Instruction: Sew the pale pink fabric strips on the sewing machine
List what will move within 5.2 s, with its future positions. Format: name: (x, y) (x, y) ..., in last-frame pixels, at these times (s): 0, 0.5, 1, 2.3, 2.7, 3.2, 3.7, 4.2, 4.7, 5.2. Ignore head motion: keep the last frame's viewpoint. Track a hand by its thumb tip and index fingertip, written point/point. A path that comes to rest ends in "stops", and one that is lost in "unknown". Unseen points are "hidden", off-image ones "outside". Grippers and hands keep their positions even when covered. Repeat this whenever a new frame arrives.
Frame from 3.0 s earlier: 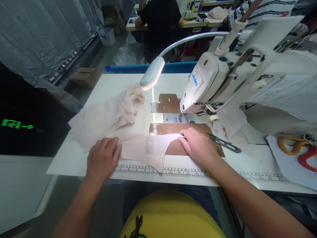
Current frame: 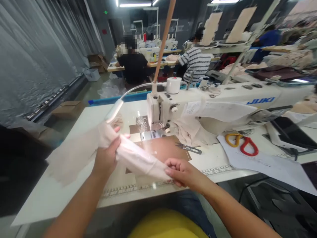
pale pink fabric piece: (134, 155) (147, 151) (147, 140) (148, 132) (148, 129) (146, 133) stops
left hand: (122, 135)/(118, 127) (141, 143)/(143, 137) (150, 145)/(150, 136) (150, 139)/(152, 134) (149, 139)/(152, 133) (159, 162)/(162, 150) (158, 162)/(159, 148) (157, 162)/(158, 147) (158, 163)/(161, 152) (158, 160)/(159, 151)
right hand: (164, 170)/(166, 173) (179, 162)/(175, 163) (167, 150)/(165, 152) (160, 144)/(156, 144) (162, 144)/(156, 141) (174, 154)/(167, 154) (173, 155)/(167, 154) (170, 158)/(163, 155) (170, 156)/(162, 154) (170, 155)/(163, 155)

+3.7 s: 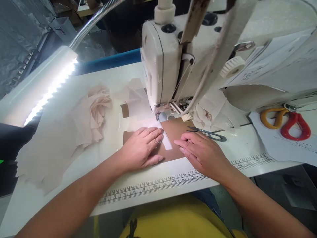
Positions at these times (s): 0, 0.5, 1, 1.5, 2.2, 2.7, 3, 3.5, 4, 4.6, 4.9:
left hand: (164, 158)/(165, 136) (164, 159)/(164, 136) (165, 161)/(168, 142) (164, 157)/(164, 140) (164, 142)/(161, 144) (162, 143)/(162, 146) (160, 151)/(167, 146) (160, 155)/(165, 151) (160, 156)/(169, 149) stops
right hand: (185, 147)/(176, 144) (181, 151)/(170, 146) (181, 149)/(169, 145) (182, 147)/(170, 146) (183, 148)/(170, 146) (181, 154)/(166, 152) (184, 155)/(168, 153) stops

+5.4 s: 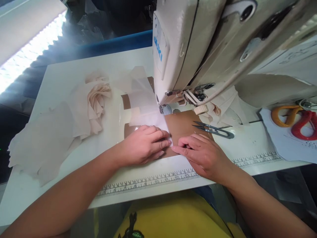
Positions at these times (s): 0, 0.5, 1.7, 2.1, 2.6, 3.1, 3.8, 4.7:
pale pink fabric piece: (146, 110) (146, 111) (144, 104) (144, 102) (145, 101) (143, 98) (143, 92) (142, 88)
left hand: (164, 151)/(171, 143) (165, 151)/(172, 143) (163, 136)/(164, 130) (158, 132)/(156, 134) (159, 130)/(162, 128) (158, 130)/(162, 124) (157, 126)/(162, 112) (158, 123)/(160, 111)
right hand: (189, 150)/(173, 149) (190, 149)/(175, 147) (184, 148)/(172, 147) (184, 148)/(172, 147) (184, 147)/(171, 146) (182, 145)/(169, 142) (178, 138)/(168, 137) (175, 128)/(164, 126)

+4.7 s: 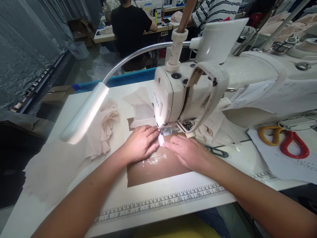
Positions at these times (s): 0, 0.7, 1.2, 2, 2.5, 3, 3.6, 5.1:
pale pink fabric piece: (146, 114) (144, 114) (144, 113) (124, 122) (131, 164) (140, 181) (149, 184) (143, 160)
left hand: (159, 144)/(161, 132) (158, 147)/(163, 140) (158, 141)/(162, 134) (131, 141)/(134, 140) (133, 208)/(142, 189) (148, 171)/(153, 157) (155, 176)/(160, 167) (128, 163)/(121, 182)
right hand: (175, 148)/(165, 146) (177, 144)/(165, 141) (174, 141)/(163, 138) (174, 142)/(165, 138) (165, 159)/(163, 159) (170, 163)/(170, 166) (179, 175)/(170, 165) (178, 157)/(183, 166)

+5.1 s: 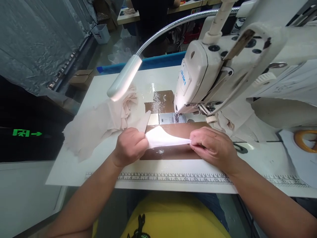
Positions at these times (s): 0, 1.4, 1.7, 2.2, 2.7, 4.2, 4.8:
pale pink fabric piece: (158, 138) (179, 168) (187, 162) (187, 163) (188, 163) stops
left hand: (145, 138)/(138, 151) (170, 187)/(177, 174) (178, 202)/(169, 201) (172, 137)/(177, 131) (173, 135)/(177, 127) (178, 135)/(175, 135) (177, 134)/(174, 137)
right hand: (192, 141)/(196, 150) (181, 140)/(175, 137) (179, 140)/(175, 135) (185, 139)/(177, 133) (189, 138)/(178, 134) (190, 130)/(184, 133) (190, 130)/(189, 136)

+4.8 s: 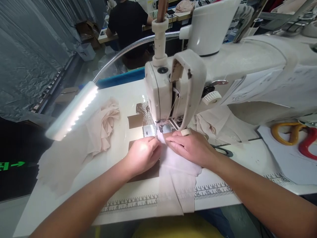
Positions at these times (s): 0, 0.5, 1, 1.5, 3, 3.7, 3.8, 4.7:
pale pink fabric piece: (177, 177) (176, 175) (175, 175) (175, 175) (172, 172) stops
left hand: (161, 148)/(159, 150) (159, 147)/(160, 151) (158, 145)/(162, 142) (156, 147)/(162, 141) (155, 146)/(161, 138) (153, 145)/(161, 141) (153, 145)/(160, 142) (158, 150)/(162, 138)
right hand: (173, 141)/(174, 148) (171, 141)/(173, 148) (172, 142)/(173, 148) (171, 142)/(166, 145) (172, 140)/(167, 142) (170, 141)/(170, 146) (170, 140)/(168, 144) (177, 141)/(169, 143)

